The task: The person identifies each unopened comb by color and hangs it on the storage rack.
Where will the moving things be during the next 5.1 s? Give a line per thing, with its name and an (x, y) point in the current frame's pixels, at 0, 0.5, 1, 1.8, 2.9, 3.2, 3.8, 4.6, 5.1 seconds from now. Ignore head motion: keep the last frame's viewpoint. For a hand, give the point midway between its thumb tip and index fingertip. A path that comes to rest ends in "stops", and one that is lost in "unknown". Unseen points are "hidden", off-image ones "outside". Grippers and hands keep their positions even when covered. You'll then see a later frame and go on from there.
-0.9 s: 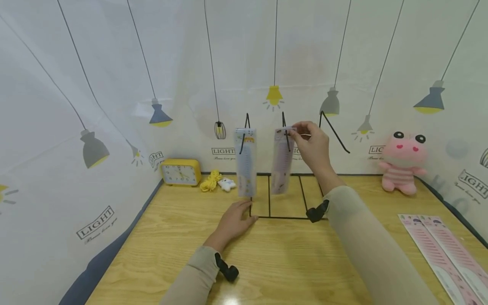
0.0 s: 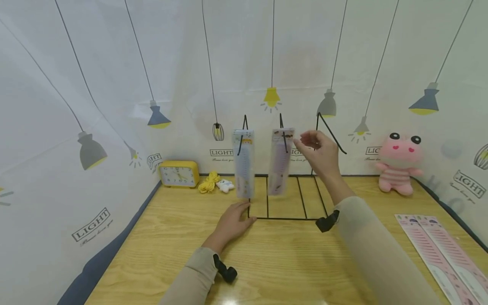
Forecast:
pink packaged comb: (432, 257) (432, 257) (432, 257) (432, 257) (417, 250) (414, 251) (409, 249) (412, 232) (395, 207)
right hand: (296, 140) (301, 150) (318, 162) (383, 209) (396, 218) (396, 223) (392, 228) (391, 198) (381, 180)

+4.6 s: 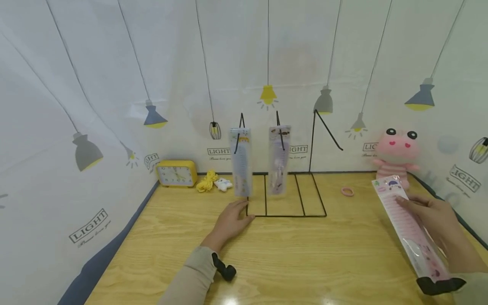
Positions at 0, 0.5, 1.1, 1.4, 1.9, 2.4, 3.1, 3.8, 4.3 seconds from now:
pink packaged comb: (408, 227) (391, 203) (360, 187) (347, 184) (339, 175) (327, 163) (319, 155) stops
right hand: (388, 194) (378, 175) (354, 167) (344, 165) (335, 159) (326, 148) (321, 141) (325, 140) (332, 146)

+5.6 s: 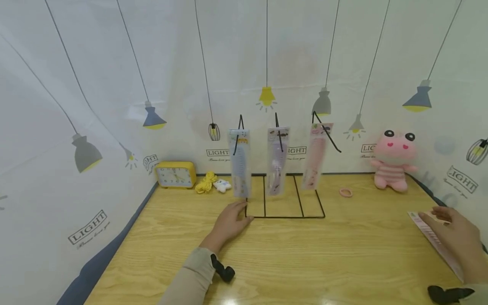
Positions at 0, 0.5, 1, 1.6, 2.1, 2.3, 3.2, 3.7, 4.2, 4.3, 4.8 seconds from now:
pink packaged comb: (441, 247) (446, 251) (444, 252) (437, 247) (429, 233) (408, 211) (339, 190) (337, 188) (323, 176) (322, 172) (316, 164)
right hand: (419, 207) (429, 224) (427, 230) (427, 222) (410, 202) (398, 188) (339, 175) (337, 173) (331, 165) (327, 161) (321, 153)

